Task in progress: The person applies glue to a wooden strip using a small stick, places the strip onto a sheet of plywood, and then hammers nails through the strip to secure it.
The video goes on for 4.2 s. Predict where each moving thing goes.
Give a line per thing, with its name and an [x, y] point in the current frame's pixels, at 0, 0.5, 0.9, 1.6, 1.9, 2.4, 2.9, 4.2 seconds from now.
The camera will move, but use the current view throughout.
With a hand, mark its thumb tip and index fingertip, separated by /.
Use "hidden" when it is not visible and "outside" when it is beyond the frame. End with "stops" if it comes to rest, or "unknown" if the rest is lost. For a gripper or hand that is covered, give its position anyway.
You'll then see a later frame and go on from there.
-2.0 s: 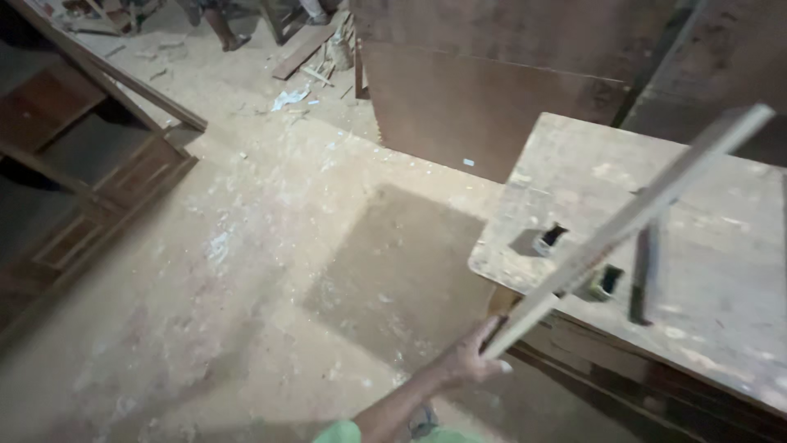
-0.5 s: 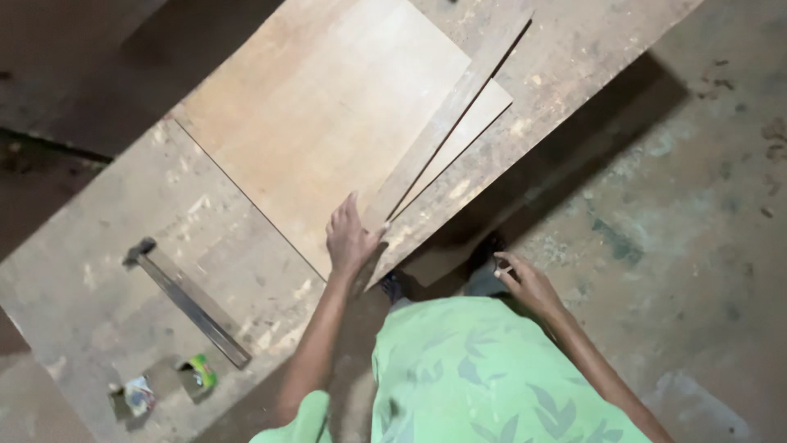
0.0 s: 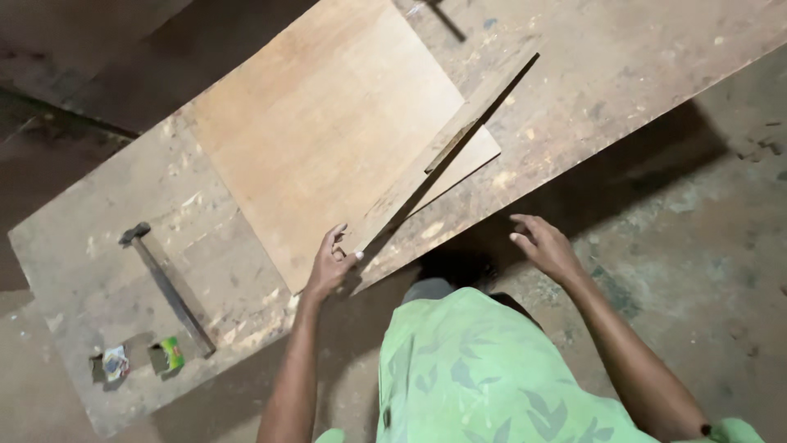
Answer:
long wooden strip: [440, 150] [448, 113] [472, 88] [533, 62] [536, 64] [537, 66] [537, 71] [522, 78]
left hand: [358, 253]/[342, 222] [356, 209]/[347, 187] [370, 197]/[353, 179] [455, 175]/[442, 160] [458, 170]/[440, 158] [459, 170]/[433, 156] stops
right hand: [513, 238]/[514, 218] [492, 225]/[492, 208] [514, 115]/[506, 90] outside outside outside outside [614, 8]/[606, 11]

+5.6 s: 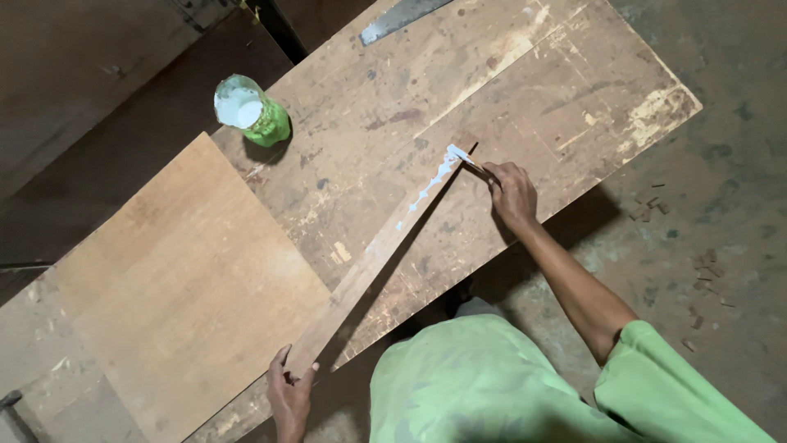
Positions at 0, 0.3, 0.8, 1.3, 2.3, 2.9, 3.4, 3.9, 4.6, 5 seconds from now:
small wooden glue stick: [473, 165] [478, 161] [485, 155] [481, 164] [484, 156] [476, 162] [480, 153] [427, 226] [461, 178] [410, 243]
left hand: [314, 367]/[287, 347] [315, 367]/[288, 347] [316, 367]/[289, 347] [317, 366]/[290, 347] [318, 362]/[291, 343] [320, 357]/[293, 339] [317, 357]/[291, 337] [316, 352]/[292, 332] [315, 351]/[290, 330] [317, 347]/[292, 326]
right hand: [491, 182]/[486, 167] [495, 179]/[490, 162] [503, 175]/[495, 159] [501, 179]/[493, 164] [505, 175]/[497, 159] [493, 177]/[485, 166] [493, 171]/[486, 158] [458, 236]/[443, 223] [478, 197]/[468, 181] [435, 260]/[421, 247]

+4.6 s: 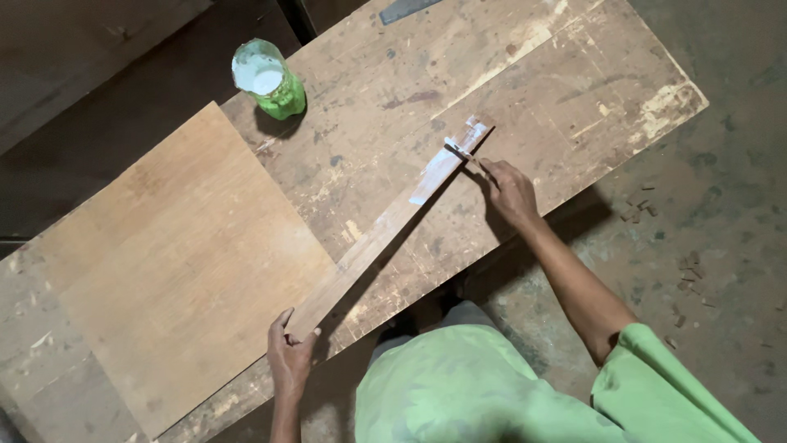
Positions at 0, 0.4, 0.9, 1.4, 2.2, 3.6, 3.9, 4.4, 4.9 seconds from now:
long wooden strip: [390, 226] [391, 226] [389, 226] [383, 228] [393, 208] [377, 184] [377, 190] [383, 189] [384, 190]
small wooden glue stick: [470, 159] [417, 224] [411, 199] [425, 208] [269, 122] [368, 178] [394, 215] [412, 185] [414, 184]
left hand: [316, 332]/[289, 311] [317, 329]/[292, 307] [313, 328]/[288, 305] [306, 324]/[283, 302] [335, 297]/[311, 278] [320, 283]/[299, 255] [321, 284]/[299, 256] [322, 288]/[303, 262] [320, 293]/[301, 266]
right hand: [486, 178]/[477, 162] [441, 241]/[427, 228] [443, 221]/[421, 205] [446, 234]/[433, 214] [305, 129]/[286, 123] [393, 197]/[386, 178] [421, 235]/[407, 219] [435, 207]/[424, 189] [433, 210]/[422, 190]

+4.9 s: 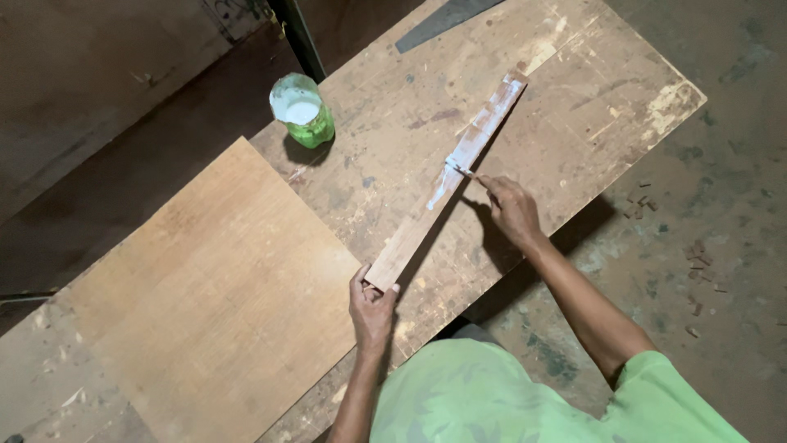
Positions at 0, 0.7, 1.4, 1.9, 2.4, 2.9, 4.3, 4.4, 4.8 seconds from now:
small wooden glue stick: [471, 175] [464, 213] [447, 220] [449, 211] [429, 245] [368, 156] [425, 215] [427, 244] [442, 223]
left hand: [395, 286]/[369, 265] [398, 282]/[371, 259] [400, 280]/[372, 255] [396, 275]/[361, 254] [355, 276]/[353, 250] [369, 273]/[366, 257] stops
right hand: [492, 197]/[480, 179] [489, 229]/[478, 211] [475, 247]/[454, 229] [469, 229]/[453, 215] [455, 272]/[439, 255] [406, 169]/[386, 157] [452, 226]/[439, 209] [456, 255]/[443, 239] [466, 244]/[455, 229]

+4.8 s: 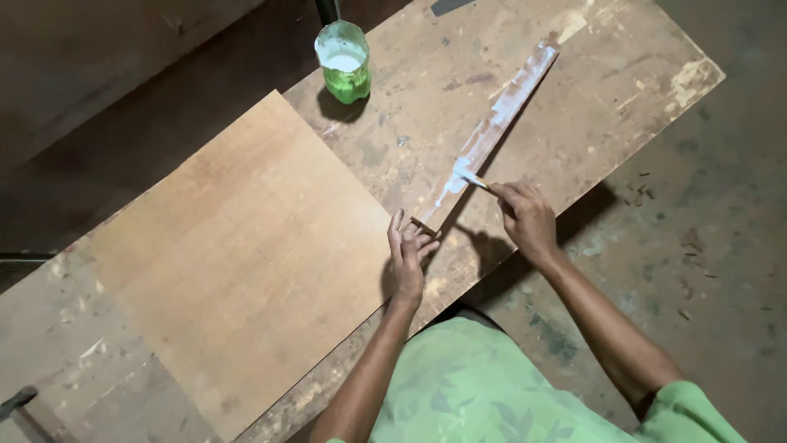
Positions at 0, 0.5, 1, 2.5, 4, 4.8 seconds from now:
long wooden strip: [488, 134] [492, 144] [492, 146] [496, 136] [504, 132] [468, 152]
small wooden glue stick: [481, 183] [486, 179] [484, 201] [507, 148] [364, 59] [347, 82]
left hand: [406, 235]/[399, 216] [403, 238]/[399, 218] [394, 246]/[396, 221] [394, 236]/[389, 221] [439, 237]/[407, 229] [410, 248]/[378, 245]
right hand: [504, 205]/[494, 189] [509, 201]/[499, 184] [500, 231]/[490, 215] [528, 164]/[520, 149] [400, 46]/[378, 39] [543, 43]/[549, 39]

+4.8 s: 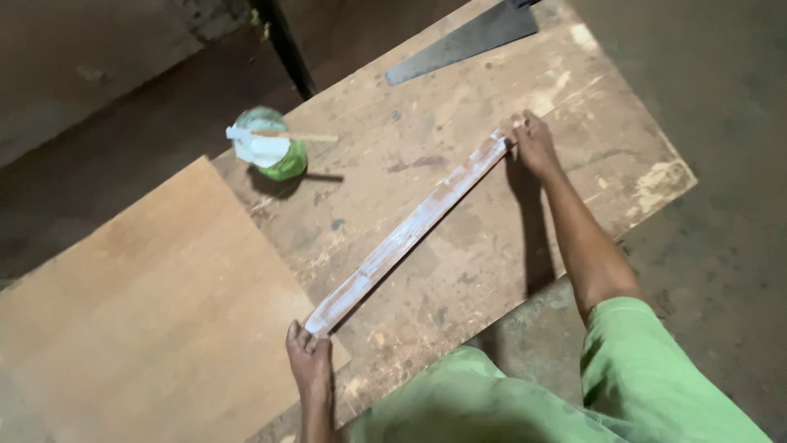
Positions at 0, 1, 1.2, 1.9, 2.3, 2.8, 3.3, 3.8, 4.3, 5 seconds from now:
long wooden strip: [412, 229] [308, 349] [300, 357] [293, 359] [303, 343] [298, 359] [314, 369] [303, 391] [303, 391] [281, 389]
square plywood sheet: [160, 330] [160, 330] [160, 330] [160, 330] [160, 330] [160, 330] [160, 330] [160, 330] [180, 290] [184, 291]
left hand: [325, 335]/[295, 320] outside/[144, 441] outside/[144, 438] outside/[146, 436] outside/[145, 433] outside outside outside [138, 441]/outside outside
right hand: [516, 120]/[527, 111] [429, 278]/[433, 260] [393, 297]/[393, 270] [318, 380]/[311, 338] [304, 408]/[301, 358] [384, 330]/[395, 299] [409, 309]/[422, 278] [351, 326]/[366, 289] [344, 325]/[357, 287] [364, 351]/[381, 315]

